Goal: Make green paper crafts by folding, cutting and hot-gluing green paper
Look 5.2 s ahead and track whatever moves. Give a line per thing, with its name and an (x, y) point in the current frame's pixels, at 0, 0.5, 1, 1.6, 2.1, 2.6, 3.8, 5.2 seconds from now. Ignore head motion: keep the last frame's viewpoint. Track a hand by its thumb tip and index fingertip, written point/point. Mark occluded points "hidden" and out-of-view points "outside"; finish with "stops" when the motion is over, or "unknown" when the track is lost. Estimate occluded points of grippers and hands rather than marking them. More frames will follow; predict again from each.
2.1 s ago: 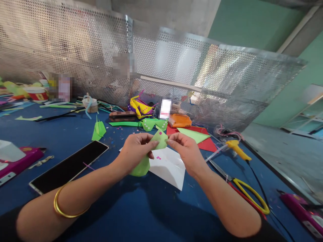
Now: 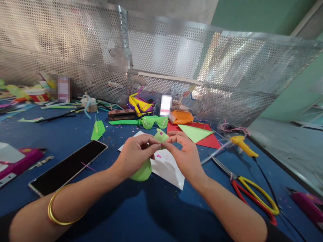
left hand: (162, 146)/(161, 148) (162, 146)/(162, 148) (161, 146)/(156, 141) (164, 147)/(162, 151) (163, 147)/(162, 152) (164, 145)/(161, 152) stops
right hand: (163, 142)/(165, 146) (168, 138)/(169, 143) (166, 140)/(169, 145) (164, 142)/(166, 147) (163, 144)/(165, 149) (164, 141)/(169, 137) (164, 143)/(168, 138) (196, 126)/(195, 124)

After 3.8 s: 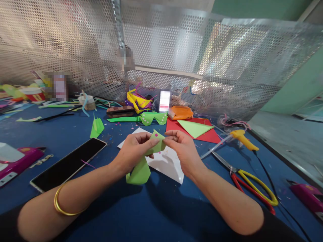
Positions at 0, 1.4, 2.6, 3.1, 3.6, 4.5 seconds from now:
light green paper cutout with pink diamonds: (147, 154) (151, 145) stops
yellow hot glue gun: (243, 138) (243, 138) (233, 118) (192, 152) (188, 155) (186, 154)
right hand: (163, 139)/(166, 134) (195, 121)/(194, 119) (223, 121)/(221, 122) (181, 157)/(182, 156) (178, 160)/(185, 163) (177, 159)/(186, 163)

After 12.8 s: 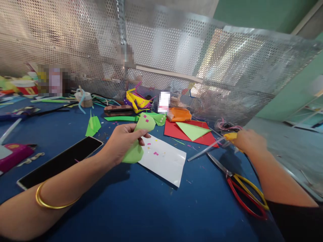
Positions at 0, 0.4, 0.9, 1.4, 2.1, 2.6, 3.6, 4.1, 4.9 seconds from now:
light green paper cutout with pink diamonds: (139, 136) (137, 135) (137, 136) (139, 138) (137, 136) (138, 136) (139, 136) (138, 136) (144, 145)
left hand: (150, 129)/(149, 136) (149, 128)/(148, 135) (147, 129)/(146, 135) (150, 131)/(149, 137) (147, 131)/(147, 136) (148, 130)/(148, 136) (148, 130)/(148, 136) (149, 130)/(148, 136) (155, 138)/(155, 145)
right hand: (230, 134)/(232, 137) (153, 145)/(152, 146) (151, 145)/(150, 146) (155, 137)/(155, 139) (154, 135)/(153, 137) (151, 135)/(153, 131) (152, 135)/(153, 131) (154, 134)/(153, 137) (161, 136)/(160, 137)

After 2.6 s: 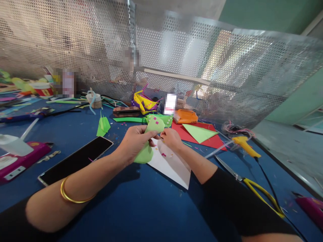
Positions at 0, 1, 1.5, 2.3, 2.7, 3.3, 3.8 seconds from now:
light green paper cutout with pink diamonds: (149, 137) (150, 137) (150, 137) (154, 145) (157, 146) (158, 152) (158, 152)
left hand: (159, 132)/(159, 138) (159, 131)/(159, 137) (160, 132)/(159, 138) (166, 139)/(166, 146) (165, 140)/(159, 136) (167, 142)/(168, 146) (167, 143)/(166, 149)
right hand: (159, 136)/(160, 133) (159, 136)/(160, 132) (161, 135)/(161, 138) (172, 137)/(170, 138) (173, 137)/(173, 138) (173, 142)/(171, 141) (168, 152)/(167, 153)

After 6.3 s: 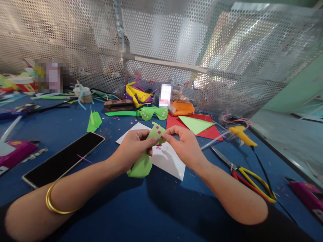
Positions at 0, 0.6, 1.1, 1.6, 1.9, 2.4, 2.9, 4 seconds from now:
light green paper cutout with pink diamonds: (148, 148) (148, 148) (147, 148) (146, 147) (146, 147) (146, 149) (149, 142) (149, 141)
right hand: (163, 135)/(165, 137) (164, 136)/(164, 138) (163, 137)/(163, 139) (162, 137)/(167, 128) (161, 138)/(166, 130) (160, 139)/(165, 131) (164, 132)/(169, 127) (165, 130)/(168, 126)

